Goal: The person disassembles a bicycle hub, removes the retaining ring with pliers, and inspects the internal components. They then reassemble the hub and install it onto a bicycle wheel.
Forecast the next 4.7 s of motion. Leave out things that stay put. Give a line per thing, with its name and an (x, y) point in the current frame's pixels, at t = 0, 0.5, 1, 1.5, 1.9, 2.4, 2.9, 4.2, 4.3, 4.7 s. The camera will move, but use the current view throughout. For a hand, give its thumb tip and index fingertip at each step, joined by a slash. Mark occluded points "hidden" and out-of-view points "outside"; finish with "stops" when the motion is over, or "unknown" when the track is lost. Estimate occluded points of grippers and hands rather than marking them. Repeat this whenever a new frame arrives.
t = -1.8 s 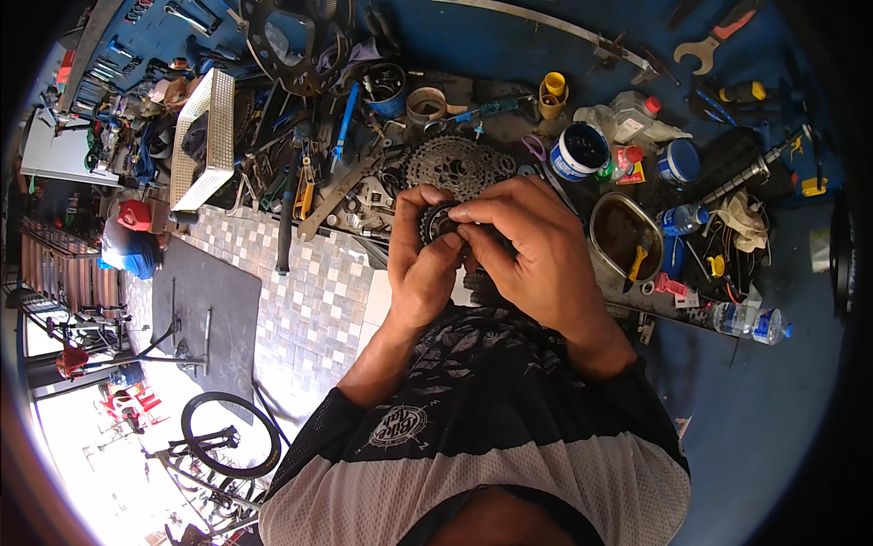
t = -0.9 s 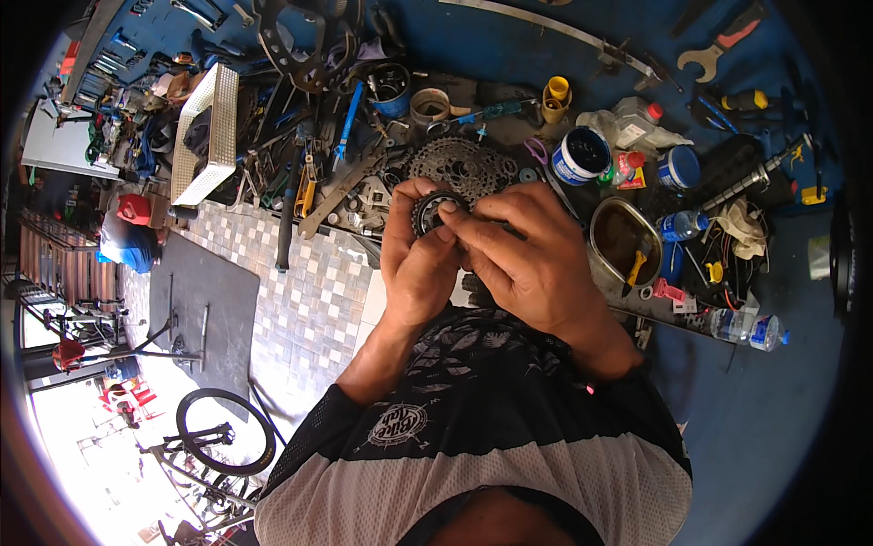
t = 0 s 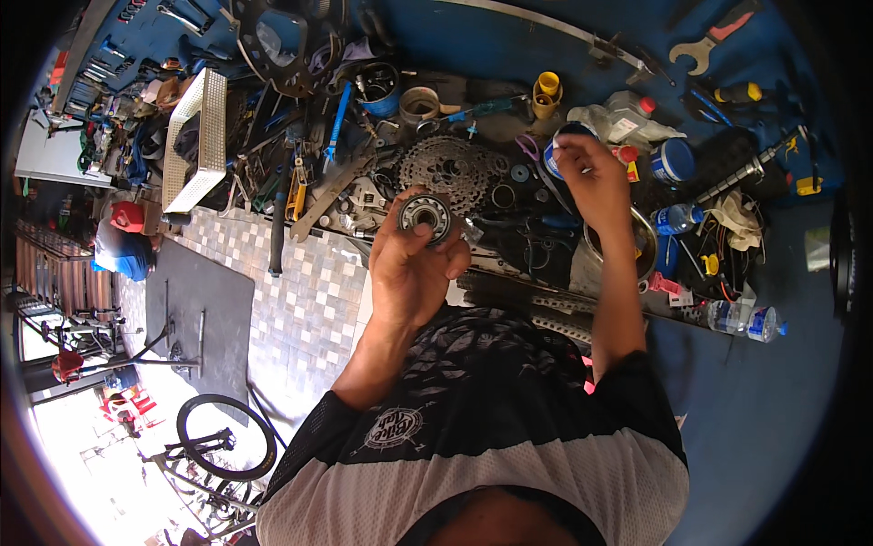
black freehub body with ball bearings: (424, 218) (434, 224) (444, 217) (444, 218) (443, 219) (441, 217) (440, 217) (428, 235) stops
purple-handled scissor blade: (537, 162) (539, 162) (635, 140) (612, 229) (611, 234) (616, 212) (601, 243) (593, 305) (590, 313) (600, 297)
left hand: (420, 230)/(425, 187) (433, 233)/(427, 191) (447, 227)/(435, 186) (450, 226)/(436, 185) (449, 225)/(434, 185) (445, 225)/(434, 187) (447, 226)/(431, 189) (361, 213)/(407, 203) stops
right hand: (558, 155)/(559, 142) (556, 194)/(558, 187) (586, 163)/(587, 151) (499, 219)/(525, 203) (496, 218)/(525, 204) (494, 220)/(518, 199) (482, 216)/(502, 203) (456, 271)/(484, 251) (455, 275)/(483, 255) (461, 262)/(492, 239)

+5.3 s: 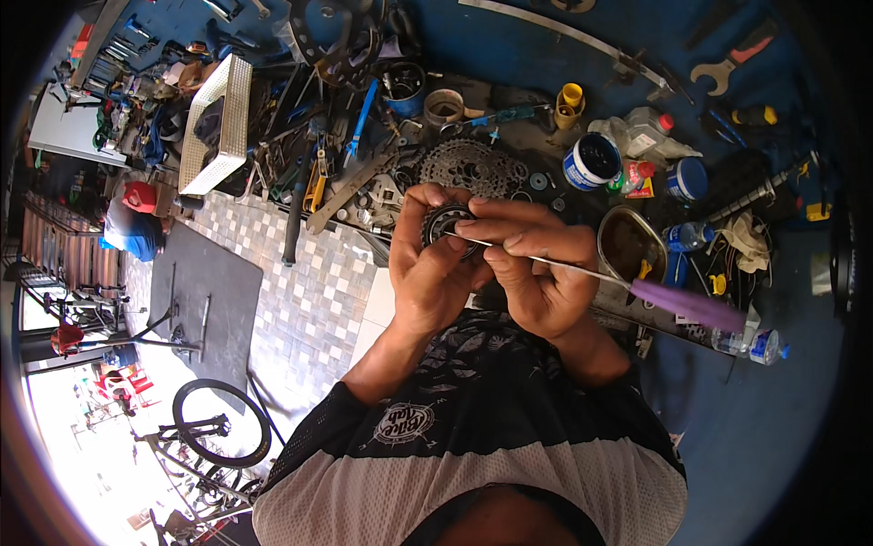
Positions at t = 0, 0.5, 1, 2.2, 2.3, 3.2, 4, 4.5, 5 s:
purple-handled scissor blade: (625, 284) (618, 290) (618, 294) (620, 299) (620, 297) (626, 295) (665, 241) (649, 244) (638, 230)
right hand: (480, 256)/(508, 238) (470, 258)/(500, 238) (471, 258)/(501, 237) (470, 251)/(504, 232) (470, 251)/(504, 232) (480, 260)/(510, 242) (548, 231)/(573, 214) (511, 240)/(537, 217) (503, 229)/(522, 211)

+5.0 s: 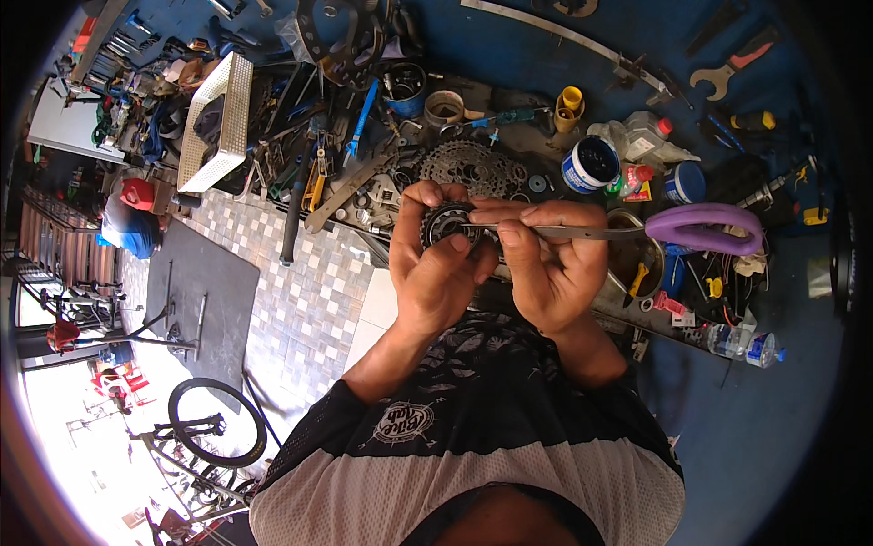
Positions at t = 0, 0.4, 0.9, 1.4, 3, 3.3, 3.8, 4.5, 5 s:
black freehub body with ball bearings: (449, 229) (448, 230) (446, 210) (439, 222) (448, 234) (443, 232) (451, 233) (471, 241) (492, 253)
purple-handled scissor blade: (637, 232) (633, 215) (614, 161) (572, 170) (560, 185) stops
left hand: (457, 240)/(434, 194) (456, 244)/(433, 195) (438, 228)/(442, 179) (442, 247)/(439, 206) (445, 255)/(445, 233) (442, 254)/(442, 230) (454, 254)/(450, 230) (477, 264)/(470, 230) (495, 277)/(489, 236)
right hand: (504, 230)/(523, 212) (504, 223)/(523, 205) (526, 185)/(536, 166) (578, 210)/(583, 199) (580, 223)/(591, 215) (581, 217)/(589, 210) (543, 253)/(552, 242) (530, 244)/(530, 238) (524, 257)/(479, 239)

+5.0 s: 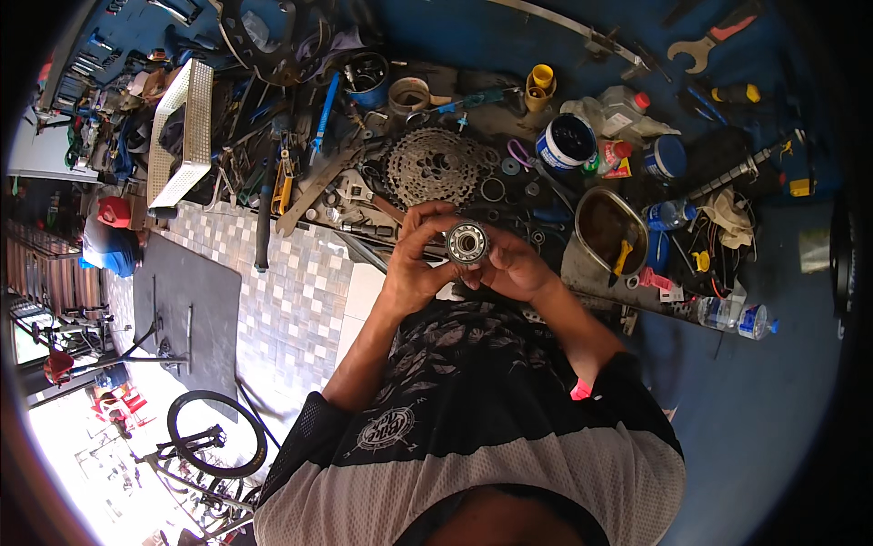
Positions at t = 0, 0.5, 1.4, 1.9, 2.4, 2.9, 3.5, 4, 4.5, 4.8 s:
black freehub body with ball bearings: (467, 243) (533, 202) (494, 256) (537, 335) (525, 311) (534, 306) (522, 298) (493, 294) (424, 309) (404, 323)
purple rag: (331, 49) (331, 49) (331, 49) (353, 52) (324, 58) (316, 67) (306, 68) (302, 77) stops
left hand: (472, 268)/(462, 226) (349, 241)/(354, 217) (283, 121)/(279, 113) (335, 49)/(317, 45) (293, 33)/(293, 39) (298, 37)/(293, 43) (287, 60)/(272, 58) (263, 133)/(250, 113) (295, 227)/(293, 208) (299, 240)/(296, 220)
right hand: (501, 246)/(453, 230) (553, 215)/(528, 191) (511, 242)/(497, 238) (550, 346)/(543, 337) (537, 324)/(537, 313) (546, 319)/(544, 308) (538, 313)/(536, 297) (497, 312)/(508, 287) (421, 336)/(439, 288) (401, 347)/(423, 299)

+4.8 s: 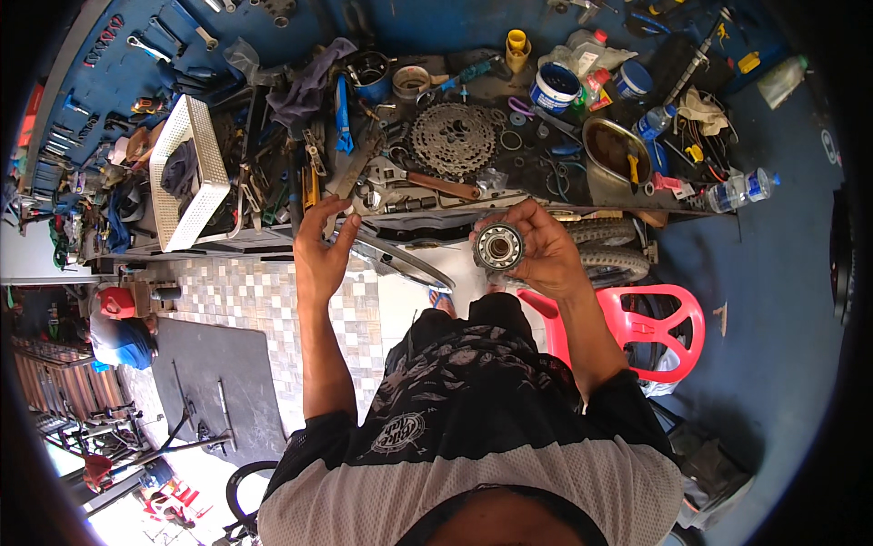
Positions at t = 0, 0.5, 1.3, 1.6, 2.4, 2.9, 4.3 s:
black freehub body with ball bearings: (498, 247) (550, 225) (628, 180) (615, 153) (620, 148) (615, 142) (661, 158)
left hand: (355, 218)/(345, 203) (409, 204)/(398, 172) (471, 177)/(451, 135) (490, 150)/(484, 122) (442, 136)/(442, 123) (477, 142)/(485, 126) (541, 167)/(538, 152)
right hand: (503, 271)/(507, 219) (546, 255)/(548, 204) (635, 199)/(626, 170) (622, 172)/(613, 143) (628, 162)/(614, 140) (625, 157)/(611, 133) (666, 169)/(658, 152)

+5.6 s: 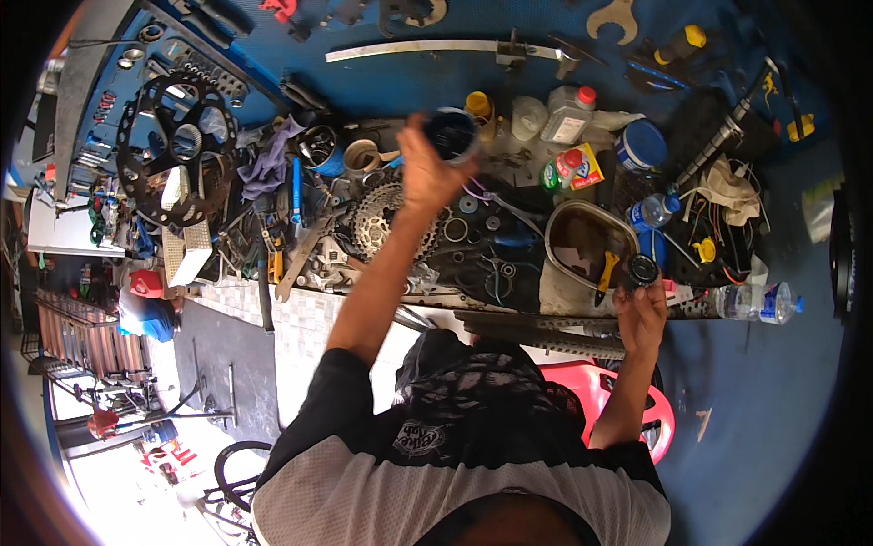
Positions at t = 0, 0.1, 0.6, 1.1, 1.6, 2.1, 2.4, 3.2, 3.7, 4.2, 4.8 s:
black freehub body with ball bearings: (640, 270) (637, 268) (627, 258) (610, 251) (561, 250) (492, 260) (464, 249) (446, 244) (446, 244) (446, 244) hidden
open blue and white grease tub: (449, 136) (399, 123) (373, 114) (396, 123) stops
left hand: (475, 160)/(420, 112) (430, 140)/(373, 101) (398, 122)/(345, 95) (403, 215)/(389, 185) (416, 257)/(397, 222) (436, 372)/(433, 358) (365, 323)/(359, 323) (378, 317)/(369, 301) (392, 323)/(375, 312) (409, 359)/(400, 354) (378, 428)/(375, 427)
right hand: (640, 288)/(643, 260) (638, 287)/(642, 258) (625, 277)/(630, 251) (611, 273)/(614, 241) (567, 272)/(570, 231) (490, 279)/(491, 250) (467, 261)/(465, 233) (517, 287)/(516, 244) (540, 336)/(545, 298) (527, 342)/(528, 313) (357, 411)/(338, 402)

